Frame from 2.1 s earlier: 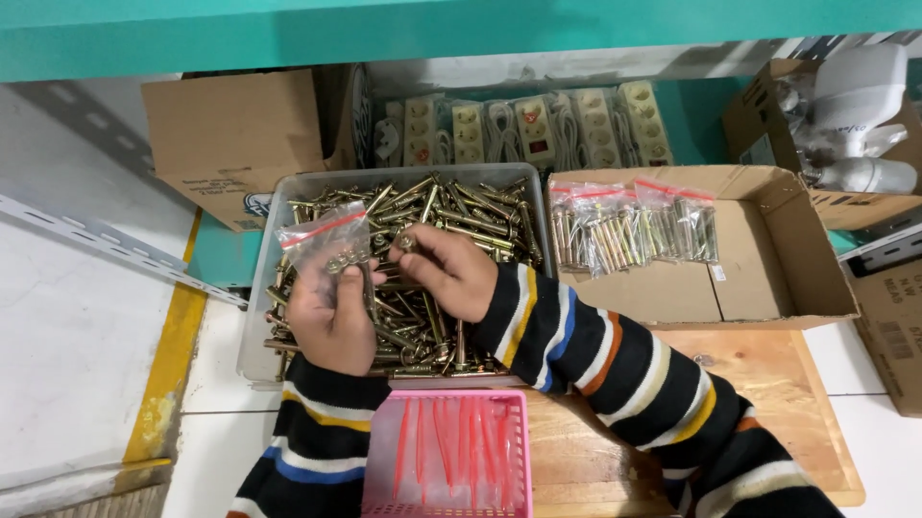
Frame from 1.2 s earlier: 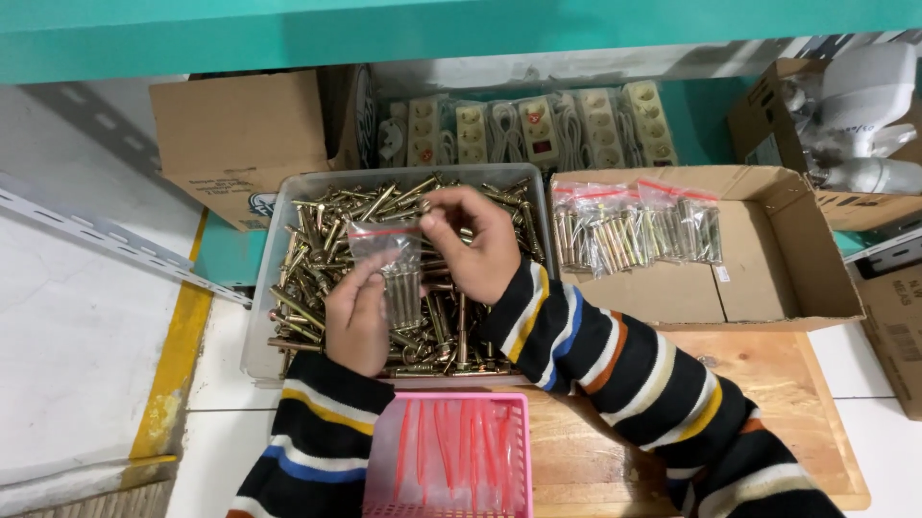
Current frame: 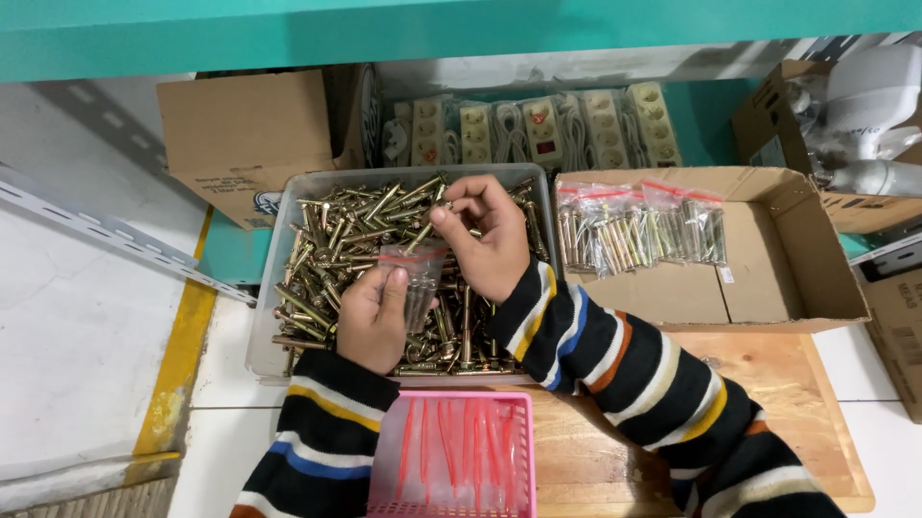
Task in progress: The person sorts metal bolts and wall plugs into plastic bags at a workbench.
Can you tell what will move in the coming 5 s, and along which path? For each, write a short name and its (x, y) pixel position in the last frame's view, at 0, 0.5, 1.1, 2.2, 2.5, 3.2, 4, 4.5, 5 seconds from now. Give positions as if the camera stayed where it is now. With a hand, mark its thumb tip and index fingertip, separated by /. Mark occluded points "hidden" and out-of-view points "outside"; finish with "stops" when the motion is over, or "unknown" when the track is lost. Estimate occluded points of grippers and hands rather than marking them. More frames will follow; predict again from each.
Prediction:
clear zip bag of bolts: (412, 283) (411, 287) (412, 285) (405, 284) (411, 279) (417, 277) (416, 281) (318, 243) (333, 245)
gold anchor bolt: (424, 233) (427, 235) (427, 241) (416, 276) hidden hidden hidden hidden hidden
left hand: (399, 270)/(424, 290) (393, 262)/(400, 317) (417, 264)/(416, 304) (402, 263)/(415, 270) (429, 281)/(427, 257) (417, 279)/(427, 290) (411, 278)/(442, 286) (308, 253)/(348, 237) (318, 253)/(354, 237)
right hand: (434, 207)/(447, 192) (427, 215)/(448, 209) (432, 212)/(452, 207) (405, 253)/(406, 252) (410, 249)/(413, 247) (417, 240)/(416, 239) (419, 218)/(418, 232) (402, 284)/(393, 283) (422, 338)/(425, 294)

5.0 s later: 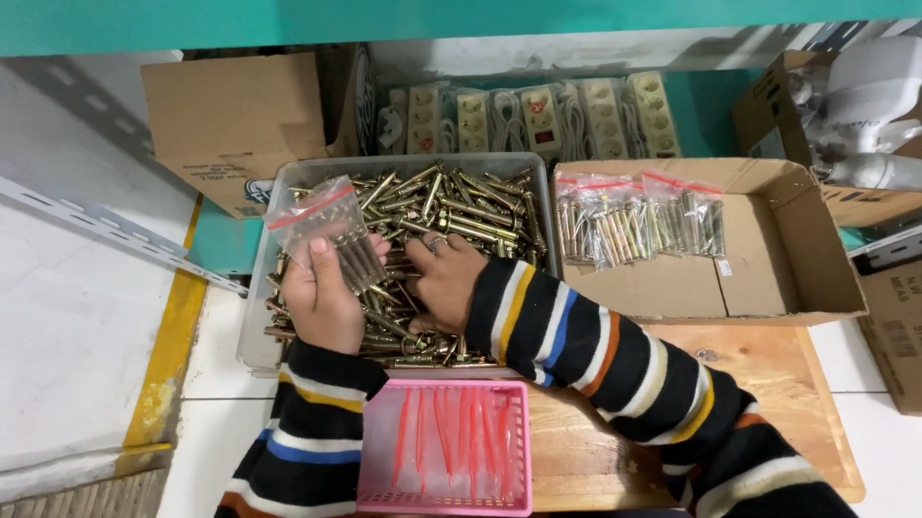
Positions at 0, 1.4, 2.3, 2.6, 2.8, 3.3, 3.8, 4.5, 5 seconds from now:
clear zip bag of bolts: (329, 235) (315, 241) (350, 248) (361, 253) (357, 253) (360, 254) (400, 274) (410, 281) (411, 285)
gold anchor bolt: hidden (412, 247) (427, 239) (429, 240) (427, 230) (424, 222) (428, 213) (420, 224) (424, 225)
left hand: (313, 243)/(350, 227) (295, 250)/(331, 238) (336, 242)/(370, 240) (357, 247)/(391, 248) (343, 248)/(374, 248) (345, 249)/(376, 248) (385, 263)/(415, 263) (389, 266)/(420, 262) (384, 261)/(419, 261)
right hand: (419, 330)/(422, 285) (396, 256)/(393, 252) (404, 254)/(408, 229) (407, 246)/(414, 230) (424, 230)/(412, 220) (424, 217)/(418, 214) (444, 194)/(450, 161) (425, 207)/(437, 193) (433, 199)/(445, 191)

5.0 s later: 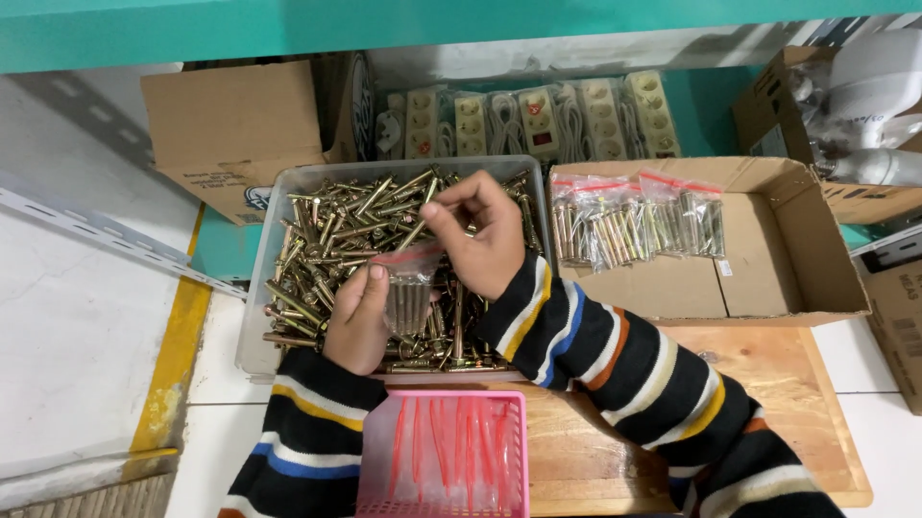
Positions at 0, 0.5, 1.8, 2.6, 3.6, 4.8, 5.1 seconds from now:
clear zip bag of bolts: (406, 289) (399, 290) (405, 292) (403, 299) (403, 282) (386, 260) (393, 262)
gold anchor bolt: (416, 229) (418, 228) (415, 235) (407, 275) hidden hidden hidden
left hand: (378, 265)/(414, 265) (379, 265)/(403, 265) (385, 255)/(395, 311) (386, 260)/(395, 313) (435, 305)/(409, 244) (396, 271)/(402, 263) (392, 270)/(404, 240)
right hand: (425, 203)/(437, 195) (437, 196)/(447, 190) (420, 211)/(437, 209) (384, 260)/(394, 249) (395, 250)/(389, 245) (389, 245)/(399, 217) (413, 210)/(405, 213)

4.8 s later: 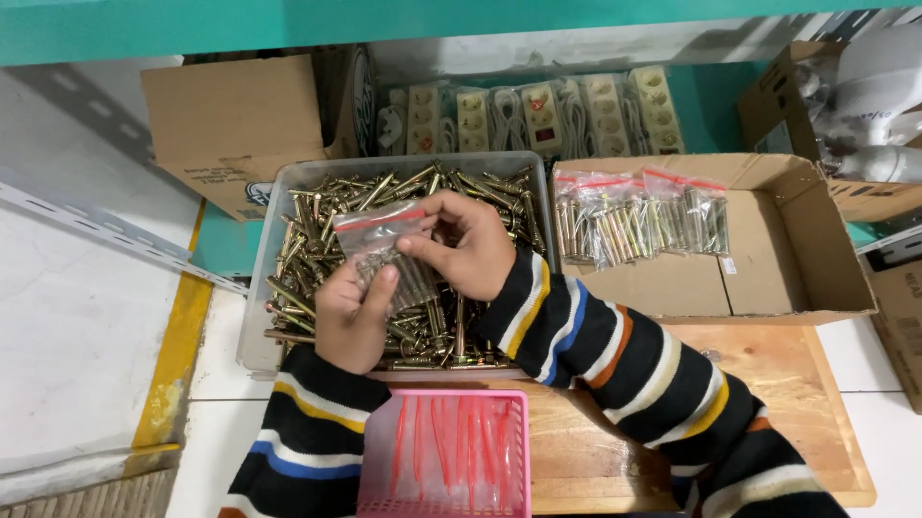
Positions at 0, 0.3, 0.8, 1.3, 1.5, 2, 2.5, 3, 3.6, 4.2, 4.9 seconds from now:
clear zip bag of bolts: (388, 256) (394, 258) (402, 265) (416, 273) (424, 283) (429, 288) (397, 251) (544, 213) (599, 264) (598, 271) (595, 274)
left hand: (397, 267)/(403, 260) (393, 267)/(406, 237) (392, 268)/(408, 240) (414, 286)/(424, 266) (433, 283)/(439, 263) (444, 293)/(450, 275) (395, 264)/(406, 287) (531, 237)/(537, 222) (591, 293)/(562, 246) (605, 294)/(591, 283) (606, 303)/(574, 296)
right hand: (390, 242)/(401, 213) (414, 206)/(407, 209) (412, 216)/(411, 203) (401, 236)/(404, 233) (399, 237)/(401, 243) (391, 253)/(396, 254) (387, 236)/(391, 221) (547, 209)/(561, 212) (594, 260)/(596, 237) (594, 267)/(611, 233) (590, 268)/(593, 259)

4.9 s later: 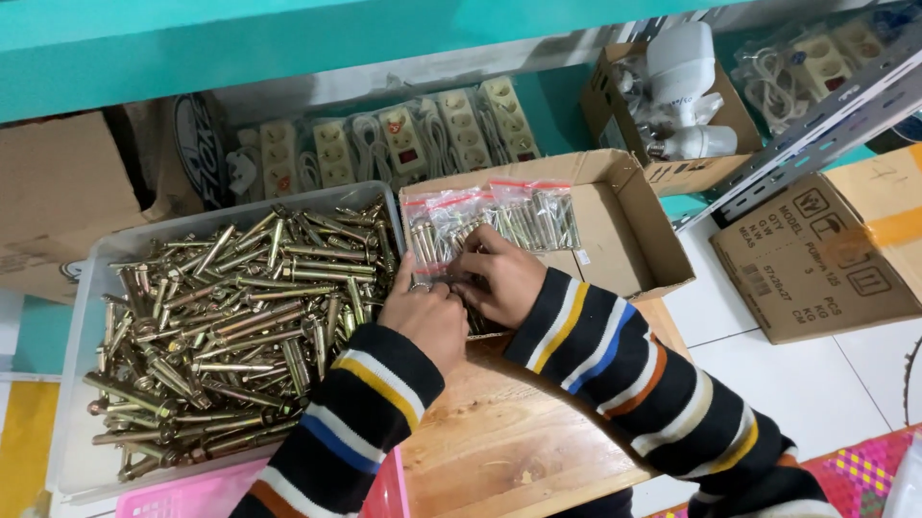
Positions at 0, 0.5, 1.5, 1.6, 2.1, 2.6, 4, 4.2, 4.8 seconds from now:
clear zip bag with red seal: hidden hidden outside outside outside outside (213, 342) (220, 340) (235, 347)
left hand: (477, 316)/(451, 314) (482, 315)/(461, 313) outside/(272, 501) outside/(271, 497) (262, 517)/(243, 495) (240, 506)/(223, 485) (173, 308)/(208, 317) (194, 315)/(214, 303) (218, 313)/(232, 305)
right hand: (456, 285)/(457, 276) (457, 286)/(451, 277) (286, 495)/(266, 507) (304, 499)/(275, 491) (276, 501)/(261, 501) (229, 516)/(224, 507) (301, 349)/(290, 310) (306, 330)/(294, 308) (254, 292)/(234, 270)

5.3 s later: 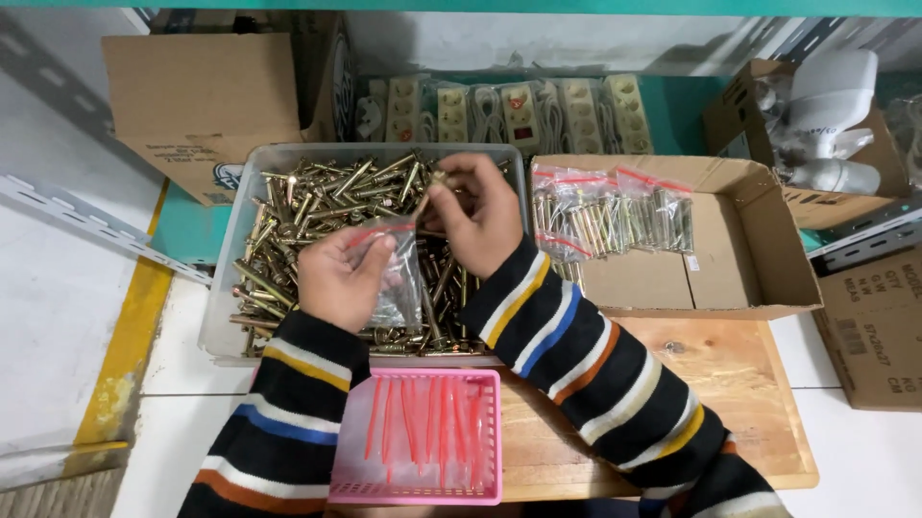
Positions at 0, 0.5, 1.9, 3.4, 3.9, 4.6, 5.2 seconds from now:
clear zip bag with red seal: (388, 273) (395, 282) (378, 255) (384, 252) (391, 271) (351, 242) (342, 243)
gold anchor bolt: (426, 199) (426, 202) (391, 236) (411, 261) (414, 277) (379, 254) (376, 255)
left hand: (388, 241)/(386, 235) (413, 258)/(401, 242) (356, 227)/(389, 224) (384, 225)/(409, 230) (413, 256)/(414, 245) (371, 227)/(368, 217) (363, 226)/(368, 221)
right hand: (438, 185)/(443, 164) (458, 172)/(468, 153) (393, 232)/(394, 223) (411, 209)/(416, 210) (391, 231)/(391, 229) (406, 270)/(405, 266) (407, 301)/(394, 290)

